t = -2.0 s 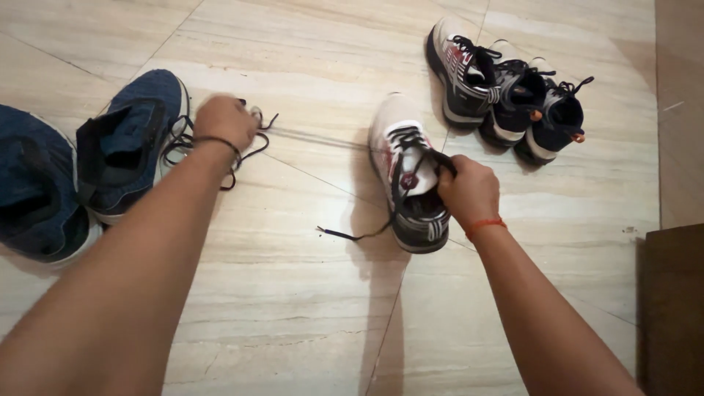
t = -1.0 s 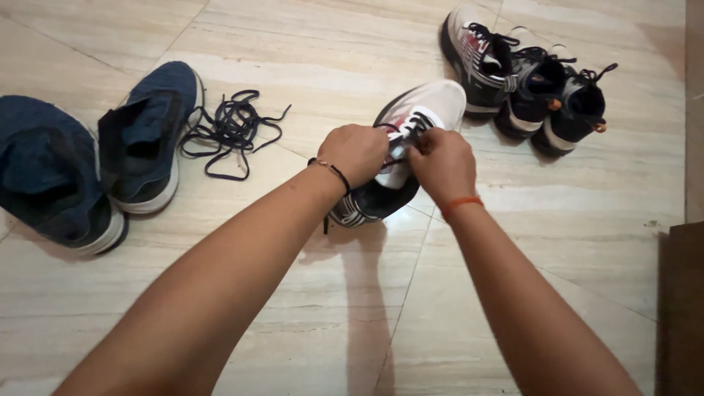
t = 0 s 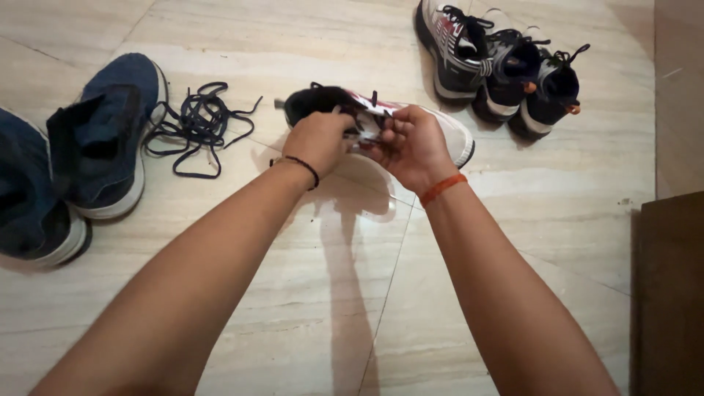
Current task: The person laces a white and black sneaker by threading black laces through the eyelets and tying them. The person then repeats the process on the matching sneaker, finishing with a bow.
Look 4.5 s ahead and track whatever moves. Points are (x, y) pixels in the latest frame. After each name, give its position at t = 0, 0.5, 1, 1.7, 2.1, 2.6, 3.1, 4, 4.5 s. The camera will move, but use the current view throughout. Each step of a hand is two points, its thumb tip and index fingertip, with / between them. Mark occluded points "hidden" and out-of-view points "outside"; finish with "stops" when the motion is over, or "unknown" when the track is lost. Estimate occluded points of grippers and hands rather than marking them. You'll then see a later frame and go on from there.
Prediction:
white and black sneaker: (380, 128) (357, 141) (342, 158) (337, 151) (338, 154) (305, 155) (359, 146) (360, 144) (362, 150)
black shoelace: (380, 117) (380, 128) (371, 151) (390, 133) (371, 139) (359, 156) (384, 176) (361, 160) (373, 164)
left hand: (351, 142)/(352, 134) (345, 145)/(350, 136) (334, 141)/(345, 139) (336, 138)/(344, 133) (350, 142)/(359, 138) (302, 149)/(317, 141) (355, 153)/(351, 153) (341, 129)/(334, 116) (371, 123)/(375, 126)
right hand: (398, 114)/(392, 125) (433, 107)/(420, 108) (404, 132)/(406, 120) (463, 133)/(465, 135) (370, 157)/(384, 158) (451, 156)/(458, 133) (390, 136)/(405, 141) (395, 134)/(393, 142) (402, 123)/(398, 130)

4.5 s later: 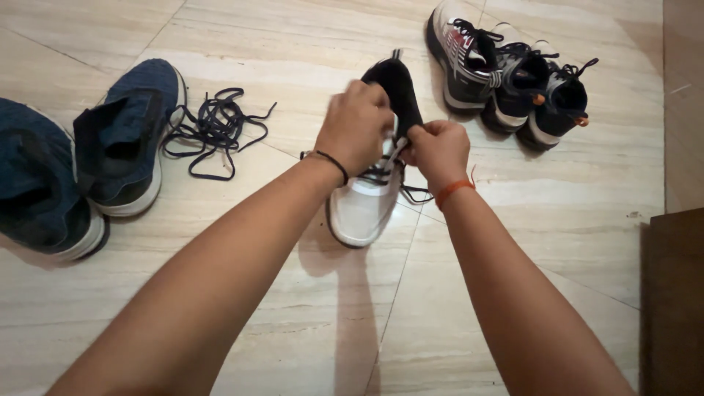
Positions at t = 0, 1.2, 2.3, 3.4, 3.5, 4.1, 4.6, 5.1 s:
white and black sneaker: (373, 156) (389, 147) (369, 143) (358, 178) (364, 178) (353, 165) (345, 144) (359, 135)
black shoelace: (383, 171) (373, 154) (382, 175) (394, 176) (391, 167) (387, 141) (386, 160) (392, 159)
left hand: (383, 131)/(386, 133) (350, 80)/(349, 71) (370, 147)/(372, 150) (354, 173)/(365, 172) (356, 173)/(374, 169) (364, 152)/(374, 143) (358, 168)/(364, 164) (367, 162)/(368, 162)
right hand: (412, 131)/(408, 138) (435, 134)/(430, 140) (401, 168)/(385, 152) (429, 152)/(436, 137) (394, 168)/(394, 159) (391, 153)/(391, 151) (413, 164)/(408, 153) (402, 162)/(389, 152)

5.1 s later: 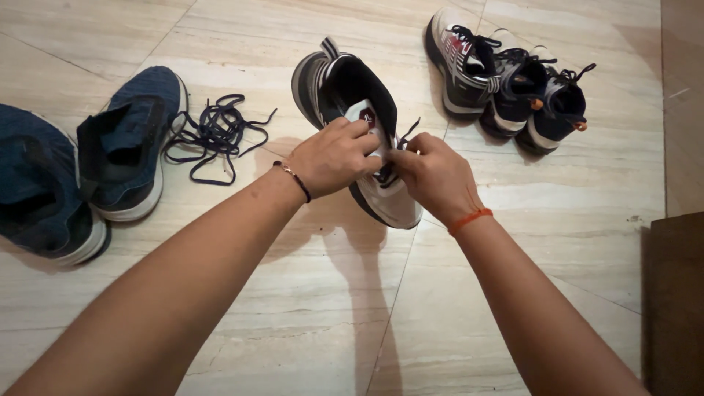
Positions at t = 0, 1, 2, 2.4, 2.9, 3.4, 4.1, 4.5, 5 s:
white and black sneaker: (359, 141) (364, 149) (372, 128) (367, 129) (366, 131) (389, 170) (358, 159) (339, 166) (360, 179)
black shoelace: (392, 165) (399, 166) (402, 171) (398, 153) (399, 163) (393, 147) (405, 144) (385, 160) (380, 142)
left hand: (366, 167)/(368, 168) (368, 170)/(370, 173) (376, 171)/(373, 175) (366, 158)/(367, 159) (376, 166)/(376, 169) (364, 154)/(369, 134) (345, 154)/(345, 140) (334, 167)/(332, 143) (354, 157)/(352, 143)
right hand: (401, 168)/(388, 158) (420, 127)/(416, 123) (413, 175)/(410, 177) (432, 153)/(430, 135) (401, 149)/(410, 153) (396, 163)/(406, 161) (513, 135)/(509, 145) (440, 207)/(445, 197) (387, 148)/(394, 151)

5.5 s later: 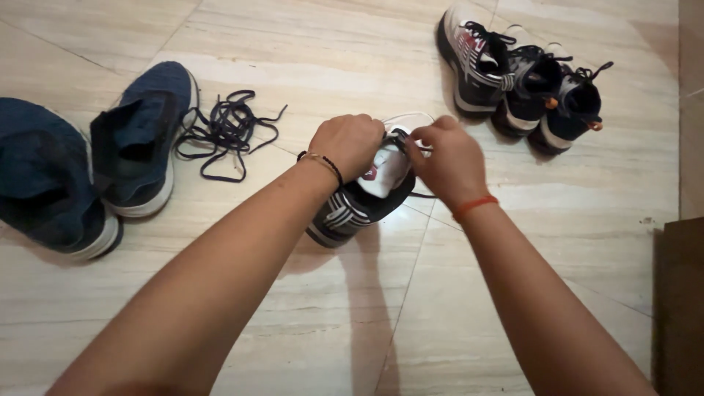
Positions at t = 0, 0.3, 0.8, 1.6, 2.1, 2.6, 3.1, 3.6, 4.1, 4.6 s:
white and black sneaker: (368, 178) (377, 178) (349, 166) (314, 153) (376, 155) (371, 159) (339, 161) (362, 168) (390, 139) (392, 136)
black shoelace: (398, 141) (402, 142) (393, 147) (398, 147) (409, 142) (417, 165) (399, 151) (390, 145) (393, 117) (404, 120)
left hand: (370, 165)/(369, 147) (375, 166)/(379, 145) (347, 160)/(342, 136) (310, 140)/(304, 122) (369, 141)/(367, 132) (366, 141)/(364, 139) (339, 145)/(336, 144) (360, 156)/(360, 150) (362, 130)/(367, 107) (386, 144)/(395, 134)
right hand: (411, 145)/(416, 144) (403, 146)/(407, 149) (444, 142)/(451, 144) (506, 156)/(519, 156) (409, 154)/(422, 161) (429, 154)/(424, 163) (548, 73)/(539, 71) (401, 156)/(418, 184) (414, 161)/(418, 160) (418, 157)/(417, 156)

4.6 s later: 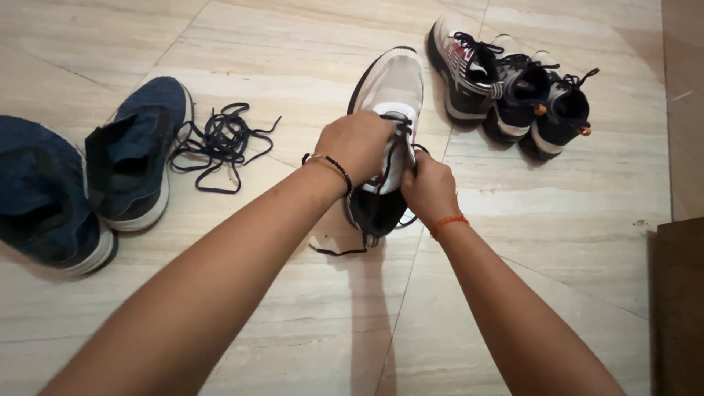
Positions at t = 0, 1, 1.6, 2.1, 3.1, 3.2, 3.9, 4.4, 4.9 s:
white and black sneaker: (384, 145) (367, 179) (353, 195) (355, 176) (365, 176) (372, 172) (366, 179) (401, 187) (370, 180)
black shoelace: (394, 130) (369, 146) (323, 144) (323, 127) (344, 127) (388, 136) (388, 140) (364, 148) (331, 149)
left hand: (377, 154)/(386, 143) (372, 77)/(360, 100) (361, 172)/(362, 169) (366, 149)/(363, 148) (387, 148)/(388, 149) (373, 133)/(372, 127) (376, 146)/(379, 145) (299, 92)/(293, 93) (388, 157)/(391, 152)
right hand: (410, 166)/(409, 164) (391, 187)/(395, 190) (380, 194)/(384, 197) (384, 166)/(390, 176) (395, 164)/(400, 176) (401, 161)/(409, 172) (395, 165)/(403, 176) (425, 175)/(432, 185) (399, 171)/(407, 183)

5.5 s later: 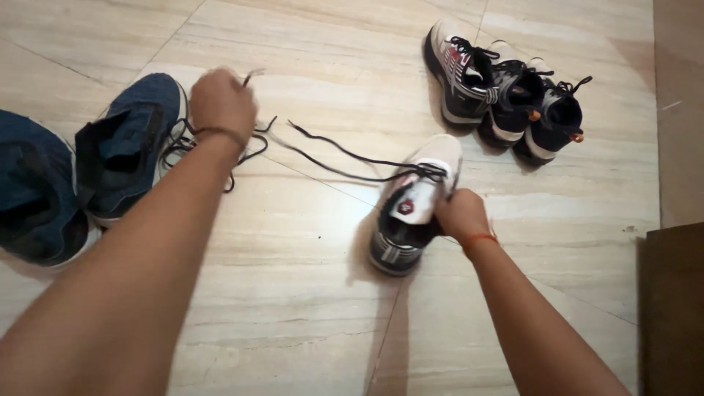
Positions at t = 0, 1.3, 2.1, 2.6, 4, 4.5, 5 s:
white and black sneaker: (414, 202) (397, 144) (384, 157) (397, 158) (368, 175) (391, 177) (369, 174)
black shoelace: (363, 171) (403, 123) (392, 138) (400, 139) (371, 175) (370, 154) (372, 183)
left hand: (248, 92)/(242, 99) (411, 149)/(410, 137) (389, 148)/(380, 141) (421, 245)/(409, 236) (369, 149)/(373, 150) (297, 118)/(286, 115) (375, 147)/(379, 149)
right hand: (435, 194)/(445, 212) (418, 163)/(418, 167) (408, 168)/(412, 177) (410, 179)/(414, 182) (391, 184)/(398, 186) (422, 189)/(425, 193) (402, 185)/(403, 185)

